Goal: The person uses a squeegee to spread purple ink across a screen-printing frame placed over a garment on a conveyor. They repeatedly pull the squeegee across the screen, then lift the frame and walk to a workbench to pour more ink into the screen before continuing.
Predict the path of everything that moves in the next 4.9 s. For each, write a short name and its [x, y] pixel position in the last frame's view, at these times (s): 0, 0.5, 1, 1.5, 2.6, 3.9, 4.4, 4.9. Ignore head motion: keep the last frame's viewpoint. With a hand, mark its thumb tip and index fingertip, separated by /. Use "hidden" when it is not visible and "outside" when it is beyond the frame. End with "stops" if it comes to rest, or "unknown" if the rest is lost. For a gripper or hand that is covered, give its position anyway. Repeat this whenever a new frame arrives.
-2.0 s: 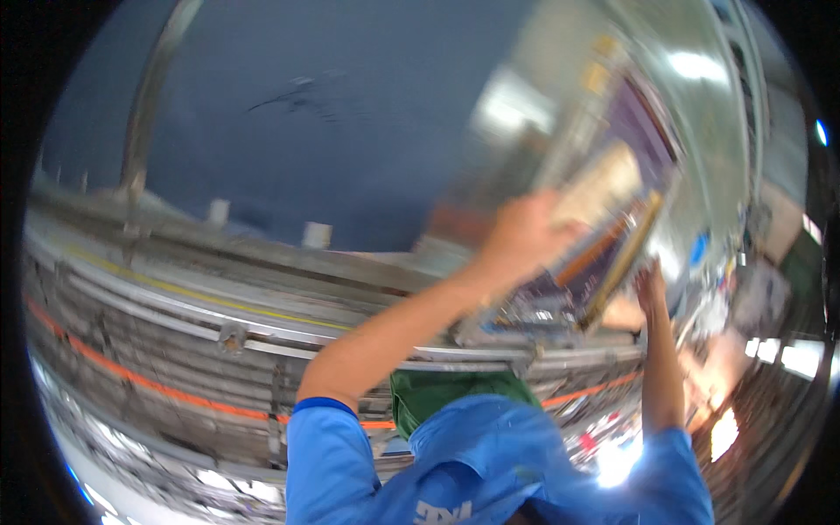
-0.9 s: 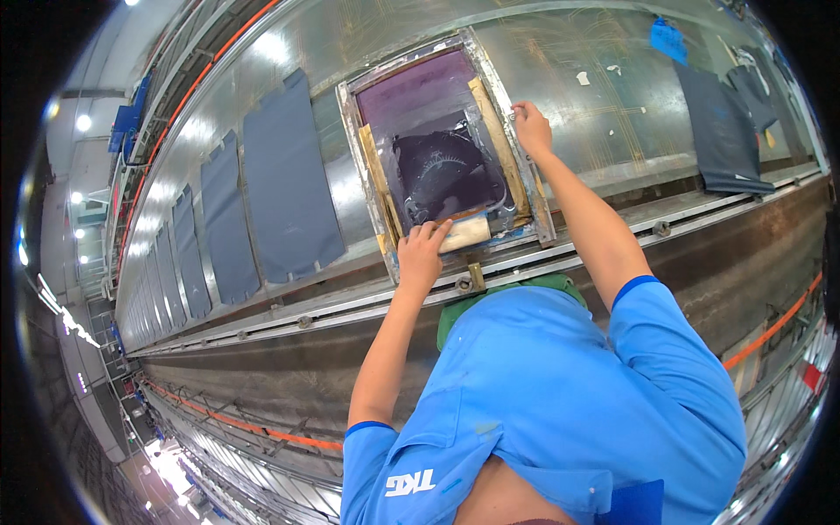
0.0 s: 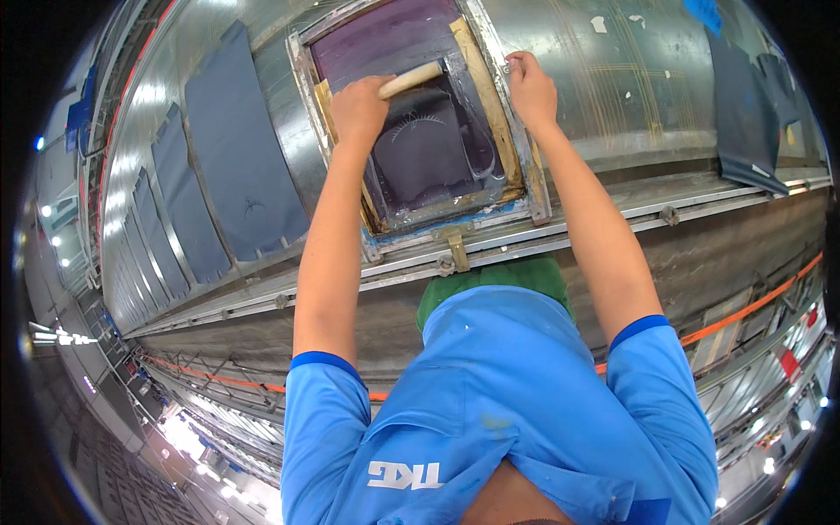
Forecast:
metal screen-printing frame with purple mesh: [413, 118] [417, 112] [416, 106] [420, 108] [287, 174] [291, 168] [295, 165] [217, 209]
wooden-handled squeegee: [402, 84] [406, 112] [439, 171] [467, 189] [307, 267] [261, 154] [297, 243] [233, 267]
left hand: [379, 99]/[392, 80] [387, 129]/[398, 106] [413, 185]/[428, 162] [447, 210]/[459, 181] [297, 275]/[298, 256] [249, 167]/[256, 152] [288, 251]/[288, 233] [233, 281]/[225, 266]
right hand: [513, 60]/[511, 59] [514, 60]/[514, 59] [516, 60]/[516, 58] [514, 50]/[511, 48] [332, 118]/[338, 112] [332, 126]/[336, 124] [331, 112]/[335, 108] [228, 180]/[233, 173]

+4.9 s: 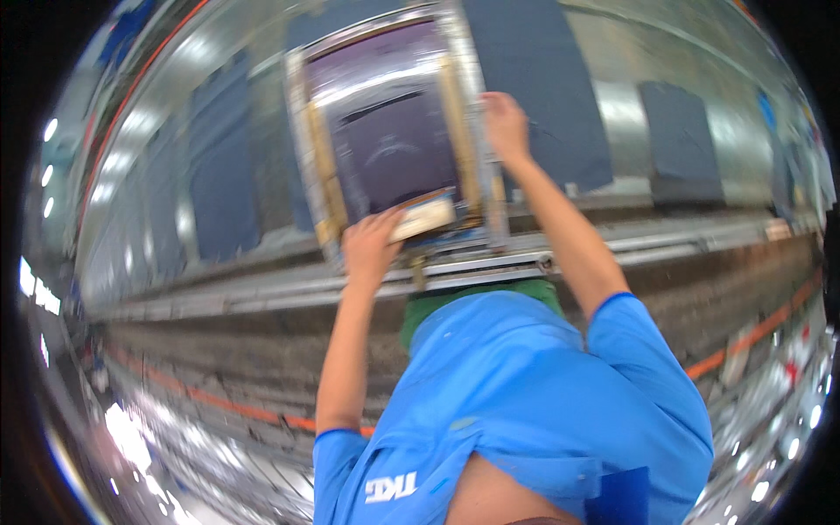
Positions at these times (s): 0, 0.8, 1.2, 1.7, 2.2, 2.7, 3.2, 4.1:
metal screen-printing frame with purple mesh: [391, 138] [350, 151] [348, 158] [348, 158] [348, 158] [334, 154] [228, 192] [222, 195]
wooden-handled squeegee: [415, 219] [340, 185] [337, 152] [333, 133] [344, 222] [346, 229] [240, 255] [221, 179]
left hand: [398, 243]/[403, 213] [320, 199]/[330, 179] [312, 162]/[327, 145] [307, 149]/[320, 131] [328, 231]/[335, 215] [331, 245]/[331, 223] [232, 274]/[230, 254] [209, 190]/[215, 179]
right hand: [491, 99]/[487, 97] [417, 122]/[429, 110] [368, 150]/[363, 140] [364, 139]/[359, 123] [388, 203]/[388, 179] [424, 94]/[431, 88] [273, 153]/[283, 148] [236, 187]/[232, 169]

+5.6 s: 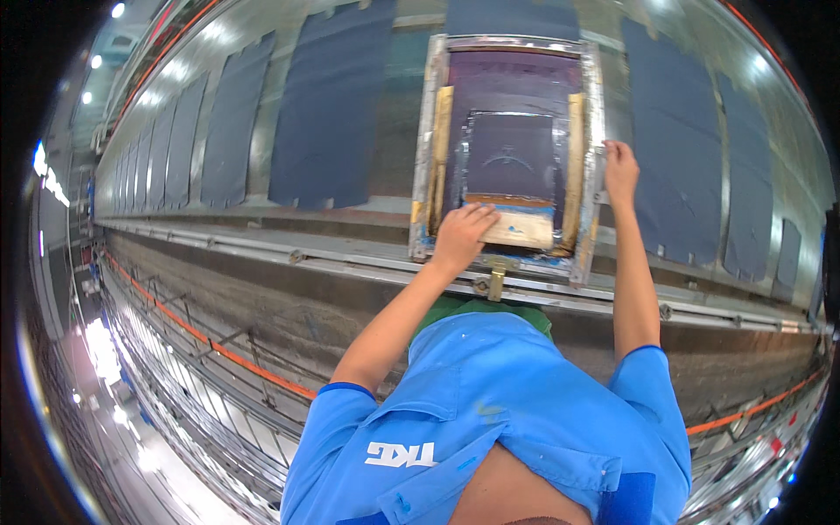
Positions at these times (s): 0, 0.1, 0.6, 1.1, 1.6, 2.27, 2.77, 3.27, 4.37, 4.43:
metal screen-printing frame with purple mesh: [509, 155] [506, 152] [331, 143] [341, 146] [332, 143] [332, 143] [349, 146] [265, 148] [230, 156] [230, 156]
wooden-handled squeegee: [509, 226] [504, 227] [338, 203] [333, 203] [337, 160] [343, 147] [337, 199] [273, 202] [233, 143] [234, 148]
left hand: [479, 235]/[496, 215] [471, 240]/[486, 216] [319, 222]/[326, 201] [313, 210]/[323, 196] [317, 164]/[328, 151] [322, 150]/[334, 139] [316, 208]/[327, 189] [260, 221]/[262, 200] [223, 145]/[228, 138] [225, 153]/[230, 145]
right hand: [611, 143]/[608, 142] [607, 136]/[604, 137] [419, 121]/[424, 122] [419, 126]/[431, 124] [363, 168]/[358, 149] [367, 153]/[364, 137] [435, 125]/[442, 122] [323, 117]/[333, 113] [242, 145]/[245, 132] [244, 154]/[244, 142]

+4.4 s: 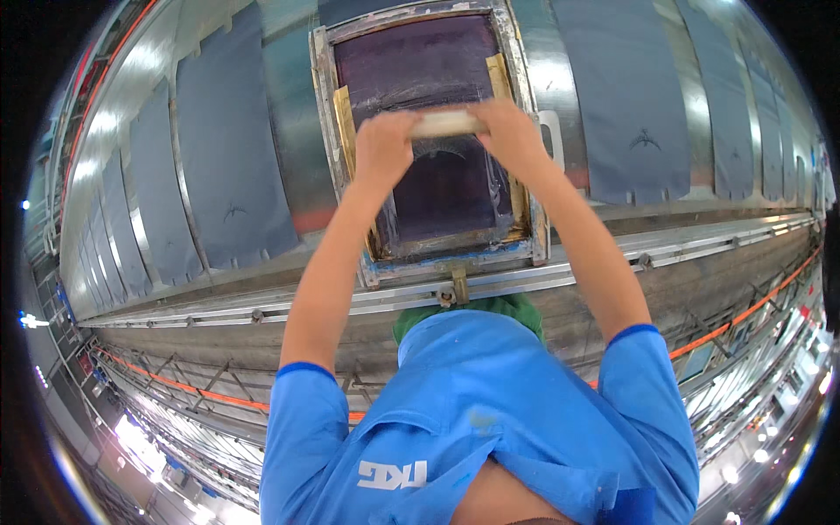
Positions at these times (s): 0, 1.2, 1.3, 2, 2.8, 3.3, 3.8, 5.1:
metal screen-printing frame with purple mesh: [428, 139] [439, 131] [440, 133] [267, 185] [259, 190] [259, 190] [259, 190] [178, 227]
wooden-handled squeegee: [442, 125] [467, 196] [469, 199] [287, 253] [256, 203] [267, 245] [260, 189] [200, 277]
left hand: [406, 135]/[421, 120] [440, 211]/[447, 198] [443, 213]/[450, 200] [278, 271]/[274, 250] [241, 220]/[243, 205] [249, 252]/[253, 240] [240, 200]/[247, 188] [198, 289]/[192, 277]
right hand: [483, 135]/[475, 113] [545, 100]/[545, 93] [547, 100]/[546, 94] [337, 136]/[342, 131] [275, 181]/[277, 155] [298, 251]/[285, 233] [287, 190]/[280, 175] [215, 191]/[224, 185]

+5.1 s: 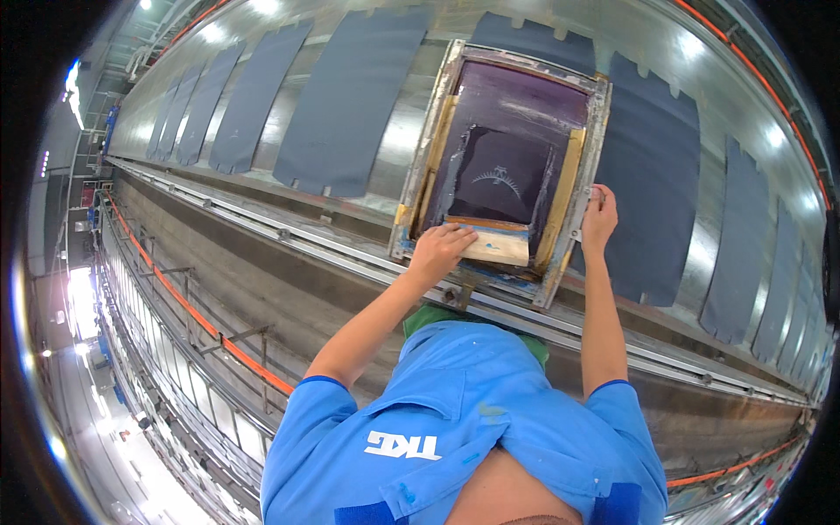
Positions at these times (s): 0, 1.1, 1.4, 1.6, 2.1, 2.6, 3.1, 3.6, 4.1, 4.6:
metal screen-printing frame with purple mesh: [505, 171] [502, 168] [502, 168] [502, 168] [502, 175] [395, 141] [361, 139] stops
wooden-handled squeegee: [488, 244] [488, 219] [520, 144] [509, 180] [488, 233] [385, 214] [334, 213] [360, 131] [340, 174] [357, 158]
left hand: [459, 252]/[475, 234] [463, 210]/[478, 202] [488, 143]/[503, 137] [479, 170]/[495, 167] [459, 231]/[477, 220] [359, 226]/[373, 205] [313, 220]/[324, 203] [336, 134]/[347, 123] [321, 171]/[333, 161] [335, 152]/[348, 146]
right hand: [597, 190]/[595, 189] [521, 240]/[523, 219] [545, 165]/[548, 151] [533, 198]/[538, 185] [594, 190]/[598, 187] [497, 141]/[499, 141] [446, 139]/[451, 139] [376, 134]/[386, 114] [366, 189]/[365, 169] [378, 171]/[381, 157]

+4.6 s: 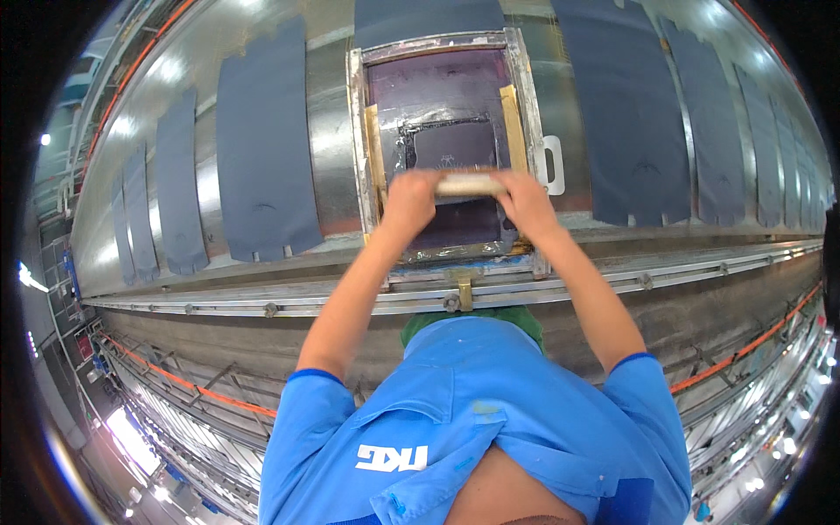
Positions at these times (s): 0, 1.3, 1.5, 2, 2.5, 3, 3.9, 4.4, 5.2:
metal screen-printing frame with purple mesh: [446, 157] [284, 193] [287, 193] [277, 191] [277, 191] [277, 191] [209, 215] [207, 216] [200, 223]
wooden-handled squeegee: [463, 185] [299, 260] [298, 275] [274, 177] [281, 219] [292, 246] [226, 269] [220, 276] [205, 237]
left hand: [427, 186]/[442, 175] [286, 279]/[284, 259] [284, 289]/[284, 271] [262, 189]/[268, 178] [263, 226]/[268, 212] [272, 250]/[278, 238] [220, 283]/[217, 269] [214, 287]/[210, 274] [197, 242]/[198, 232]
right hand: [497, 193]/[494, 176] [355, 155]/[361, 151] [362, 152]/[369, 148] [294, 187]/[291, 163] [310, 222]/[298, 206] [319, 250]/[312, 231] [248, 185]/[256, 179] [243, 191]/[250, 186] [220, 240]/[214, 228]

